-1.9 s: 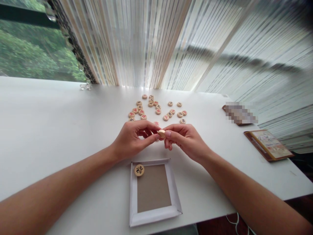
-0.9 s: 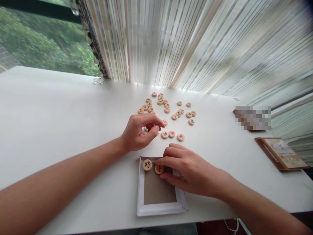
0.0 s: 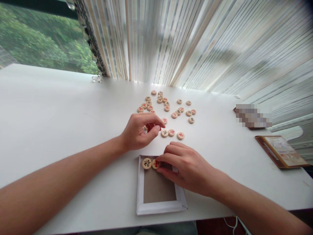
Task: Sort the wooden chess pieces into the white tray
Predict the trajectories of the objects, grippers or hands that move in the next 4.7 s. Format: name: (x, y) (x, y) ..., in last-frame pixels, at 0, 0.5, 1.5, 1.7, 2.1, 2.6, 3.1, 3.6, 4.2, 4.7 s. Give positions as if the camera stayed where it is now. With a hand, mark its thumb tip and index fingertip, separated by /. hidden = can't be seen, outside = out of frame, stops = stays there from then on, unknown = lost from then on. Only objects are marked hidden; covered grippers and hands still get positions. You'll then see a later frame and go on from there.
wooden chess piece with red 士 character: (165, 100) (165, 100) (165, 100) (165, 100) (165, 100) (165, 100) (165, 100) (165, 100) (164, 100) (173, 107)
left hand: (159, 127)/(164, 130) (159, 127)/(164, 130) (159, 127)/(165, 130) (159, 127)/(165, 130) (159, 127)/(165, 130) (159, 127)/(165, 130) (151, 117)/(157, 118) (132, 98)/(137, 101) (138, 104)/(142, 107) (150, 107)/(154, 111)
right hand: (158, 166)/(156, 165) (157, 168)/(155, 166) (156, 175)/(153, 171) (160, 170)/(158, 169) (158, 167)/(157, 167) (157, 167)/(156, 168) (161, 162)/(160, 165) (175, 119)/(173, 120) (162, 103)/(163, 104) (169, 105)/(170, 103)

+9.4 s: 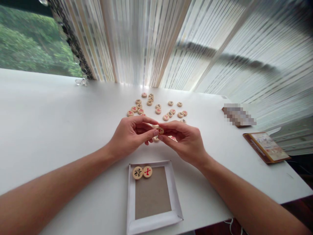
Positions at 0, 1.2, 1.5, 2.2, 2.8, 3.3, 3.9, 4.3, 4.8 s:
wooden chess piece with red 士 character: (159, 130) (159, 130) (160, 132) (160, 132) (162, 136) (161, 132) (159, 130) (159, 130) (160, 134)
left hand: (163, 133)/(159, 126) (163, 138)/(163, 125) (163, 139)/(164, 129) (162, 139)/(164, 130) (165, 142)/(168, 134) (164, 140)/(164, 131) (163, 136)/(162, 127) (166, 139)/(157, 130) (158, 136)/(159, 134)
right hand: (158, 138)/(158, 126) (159, 134)/(157, 136) (156, 139)/(158, 138) (160, 137)/(159, 137) (158, 138)/(160, 141) (160, 135)/(158, 137) (158, 140)/(157, 132) stops

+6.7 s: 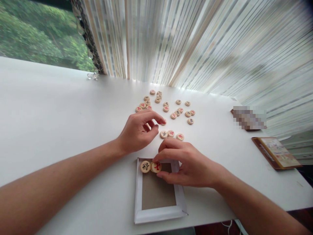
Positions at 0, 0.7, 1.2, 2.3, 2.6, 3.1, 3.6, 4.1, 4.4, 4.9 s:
left hand: (157, 127)/(165, 126) (158, 128)/(165, 126) (156, 127)/(164, 125) (137, 100)/(140, 104) (138, 100)/(141, 104) (138, 100)/(141, 105) (139, 101)/(142, 106) stops
right hand: (160, 171)/(154, 168) (158, 171)/(155, 168) (173, 137)/(171, 134) (198, 107)/(193, 111) (198, 107)/(191, 113) (197, 107)/(190, 114) stops

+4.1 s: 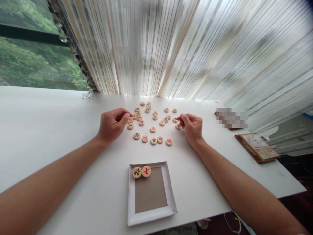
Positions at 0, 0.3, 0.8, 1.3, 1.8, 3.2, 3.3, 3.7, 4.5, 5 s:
wooden chess piece with black character: (148, 107) (148, 107) (148, 107) (148, 107) (148, 107) (148, 108) (149, 106) (150, 126) (153, 132) (153, 133)
left hand: (129, 115)/(133, 118) (129, 115)/(132, 119) (130, 116)/(133, 119) (131, 116)/(134, 120) (130, 116)/(133, 120) (132, 119)/(134, 123) (133, 120)/(135, 124) (148, 126)/(149, 126) (157, 135)/(156, 135) (160, 136)/(157, 136)
right hand: (181, 114)/(177, 121) (181, 114)/(177, 120) (180, 115)/(176, 122) (179, 115)/(176, 122) (179, 114)/(175, 122) (147, 105)/(150, 104) (146, 107)/(150, 106) (152, 127)/(152, 125) (155, 135)/(156, 130) (153, 137)/(156, 134)

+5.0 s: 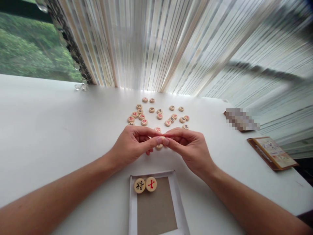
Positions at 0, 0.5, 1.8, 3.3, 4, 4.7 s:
left hand: (169, 142)/(165, 139) (165, 139)/(164, 139) (166, 149)/(170, 139) (166, 147)/(167, 137) (168, 148)/(165, 141) (164, 141)/(160, 135)
right hand: (161, 143)/(164, 138) (164, 137)/(162, 132) (162, 139)/(165, 142) (161, 151)/(163, 140) (162, 147)/(161, 142) (160, 149)/(162, 131)

